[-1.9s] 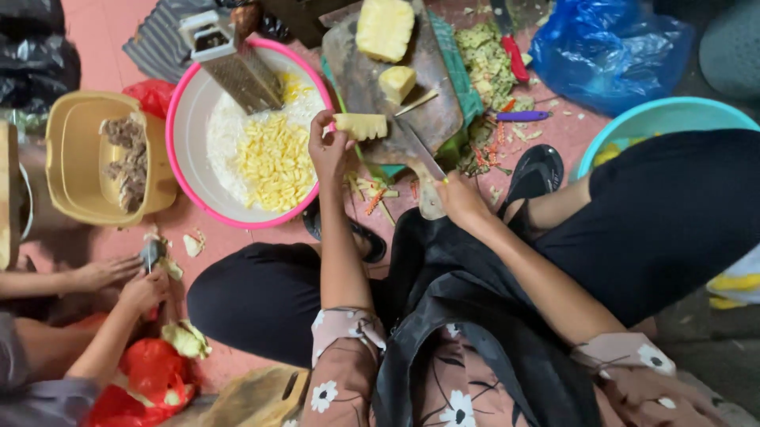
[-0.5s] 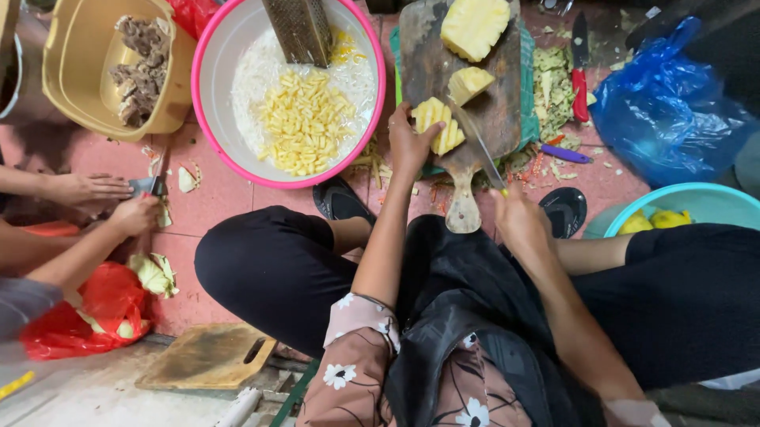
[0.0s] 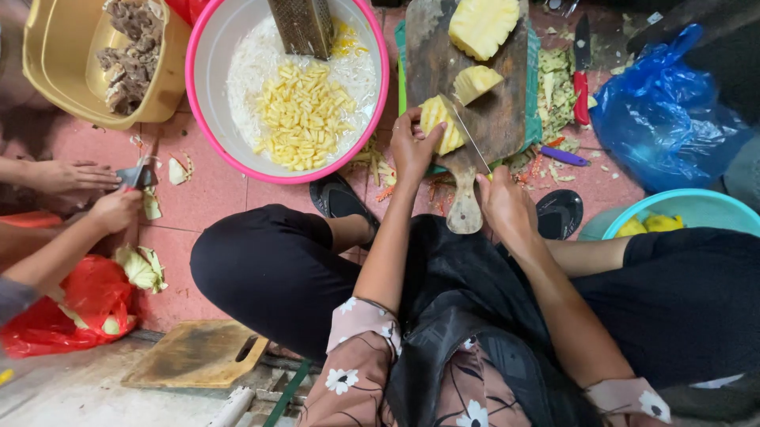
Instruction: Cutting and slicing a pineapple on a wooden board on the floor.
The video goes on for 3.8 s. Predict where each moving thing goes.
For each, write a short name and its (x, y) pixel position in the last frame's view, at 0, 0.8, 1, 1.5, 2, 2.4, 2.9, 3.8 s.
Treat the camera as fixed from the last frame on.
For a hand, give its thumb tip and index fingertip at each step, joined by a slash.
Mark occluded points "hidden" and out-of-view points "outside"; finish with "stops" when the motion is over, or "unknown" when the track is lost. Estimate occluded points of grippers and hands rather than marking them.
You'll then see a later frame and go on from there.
yellow-handled knife: (479, 154) (472, 144) (469, 144) (467, 144) (457, 139) (465, 153) stops
red-handled knife: (582, 74) (582, 74) (582, 74) (582, 74) (582, 74) (568, 81) (582, 80) outside
grooved pineapple slice: (443, 125) (442, 117) (441, 117) (443, 119) (439, 120) (432, 125) (427, 118) (435, 119)
right hand: (480, 178)/(496, 186) (478, 183)/(493, 192) (477, 182)/(493, 189) (470, 171)/(486, 174) (455, 168)/(474, 164) (566, 103)/(573, 107) (577, 96)/(595, 95) outside

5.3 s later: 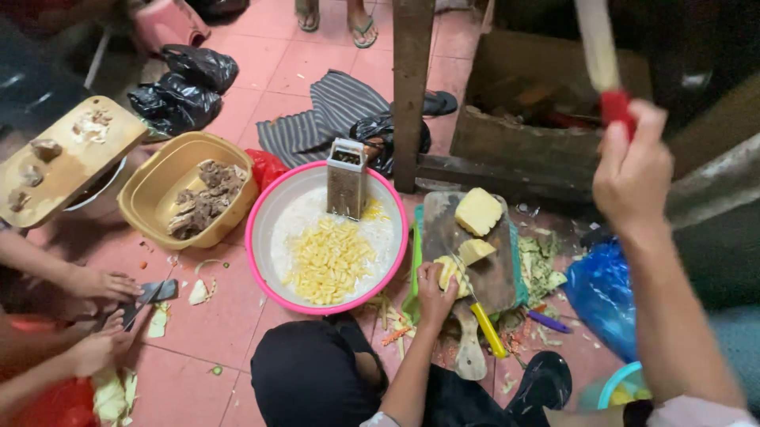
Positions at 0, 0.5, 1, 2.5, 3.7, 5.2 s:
yellow-handled knife: (475, 306) (475, 306) (475, 306) (477, 296) (473, 302) (490, 331)

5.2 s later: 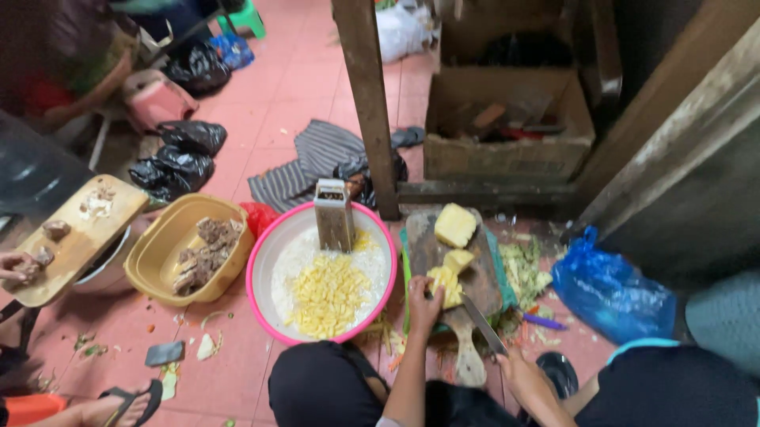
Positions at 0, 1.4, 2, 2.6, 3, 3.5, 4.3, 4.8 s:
yellow-handled knife: (487, 331) (462, 294) (458, 291) (467, 297) (470, 308) (473, 305) (473, 309) (465, 300)
grooved pineapple slice: (445, 286) (455, 283) (455, 284) (454, 271) (450, 278) (457, 280) stops
left hand: (440, 290)/(433, 283) (447, 287)/(442, 280) (446, 287)/(441, 281) (445, 286)/(439, 278) (445, 286)/(440, 281) (448, 289)/(443, 286) (451, 285)/(449, 279) (453, 288)/(450, 281)
right hand: (502, 363)/(510, 353) (479, 336)/(469, 306) (463, 314)/(460, 289) (474, 318)/(483, 322) (472, 324)/(481, 330) (480, 328)/(488, 339) (480, 327)/(492, 333) (468, 315)/(478, 323)

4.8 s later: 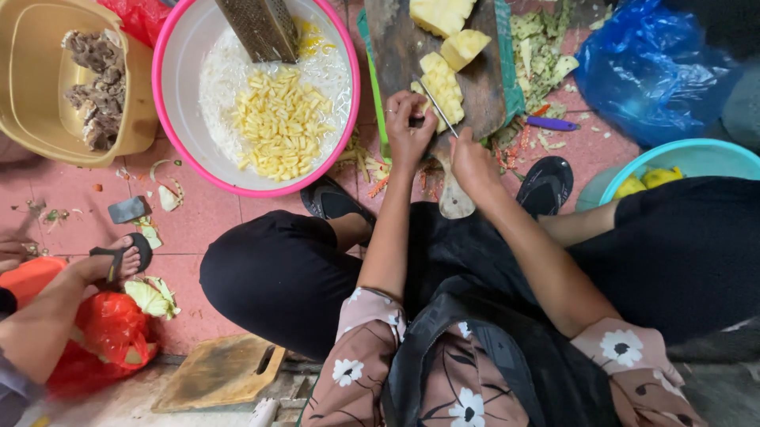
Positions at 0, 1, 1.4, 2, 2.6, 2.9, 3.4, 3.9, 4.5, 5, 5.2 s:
yellow-handled knife: (446, 120) (454, 129) (440, 112) (447, 132) (455, 136) (484, 113) (512, 91) (495, 109) (505, 106) (476, 112) (475, 122)
grooved pineapple slice: (439, 91) (439, 91) (436, 89) (441, 94) (444, 90) (445, 95) (445, 83) (444, 83) (437, 93) (420, 109) (430, 120)
left hand: (429, 110)/(424, 101) (428, 106)/(422, 100) (427, 105)/(421, 101) (432, 112)/(425, 107) (421, 117)/(415, 107) (418, 105)/(424, 87) (413, 101)/(440, 84) (415, 115)/(434, 97) (409, 108)/(442, 90) (413, 129)/(418, 97) (421, 124)/(430, 108)
right hand: (450, 140)/(463, 146) (467, 155)/(484, 161) (450, 130)/(462, 137) (456, 149)/(466, 149) (463, 142)/(463, 161) (486, 146)/(494, 157) (517, 135)/(522, 141) (503, 141)/(512, 152) (510, 144)/(517, 157) (489, 148)/(499, 157) (484, 149)/(496, 156)

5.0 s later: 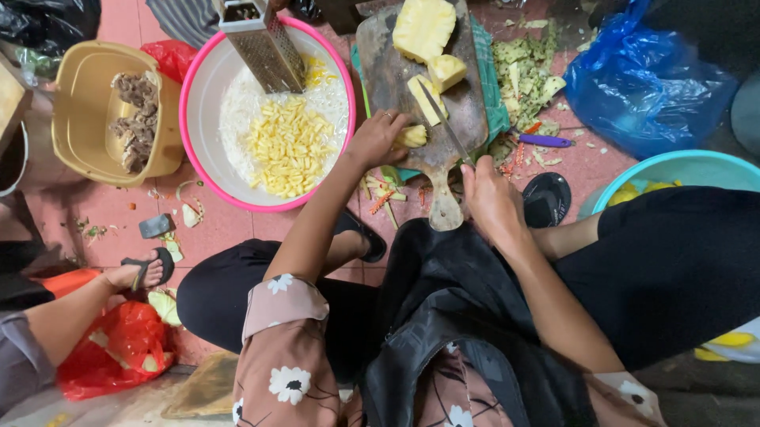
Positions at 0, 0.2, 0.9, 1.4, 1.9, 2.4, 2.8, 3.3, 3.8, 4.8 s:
yellow-handled knife: (454, 138) (457, 146) (431, 132) (424, 129) (420, 123) (425, 134) (458, 192) (439, 193) (457, 157) (425, 145)
grooved pineapple slice: (411, 135) (419, 146) (408, 125) (410, 127) (410, 124) (411, 122) (413, 125) (366, 116) (401, 138) (412, 140)
left hand: (405, 154)/(408, 125) (412, 149)/(418, 134) (407, 121)/(393, 104) (404, 116)/(393, 112) (406, 114)/(396, 114) (406, 111)/(396, 110) (407, 116)/(397, 114) (351, 107)/(346, 101) (399, 134)/(381, 114) (417, 149)/(412, 130)
right hand: (465, 170)/(479, 178) (466, 172)/(480, 177) (447, 176)/(444, 140) (439, 175)/(432, 139) (428, 162)/(424, 128) (438, 181)/(437, 145) (469, 225)/(462, 192) (474, 214)/(457, 193) (468, 206)/(468, 165) (435, 165)/(447, 170)

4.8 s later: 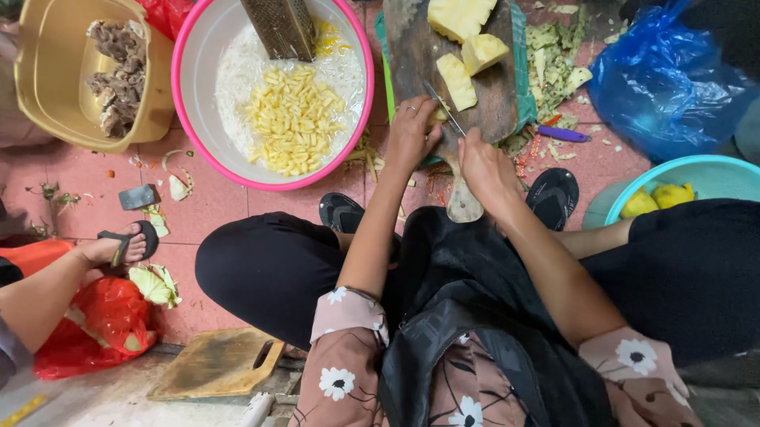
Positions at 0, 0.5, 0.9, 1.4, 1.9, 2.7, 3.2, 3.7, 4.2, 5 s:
yellow-handled knife: (452, 121) (476, 148) (455, 129) (468, 139) (476, 135) (466, 135) (459, 126) (474, 157) (447, 124) (455, 135)
left hand: (439, 125)/(438, 104) (438, 127)/(435, 104) (437, 126)/(436, 103) (433, 132)/(429, 104) (419, 136)/(411, 106) (436, 132)/(430, 104) stops
right hand: (462, 143)/(472, 150) (487, 181)/(499, 186) (459, 152)/(469, 153) (479, 173)/(489, 175) (488, 171)/(498, 174) (479, 171)/(491, 176) (466, 155)/(479, 160) (483, 187)/(495, 190) (458, 151)/(468, 152) (465, 161)/(476, 165)

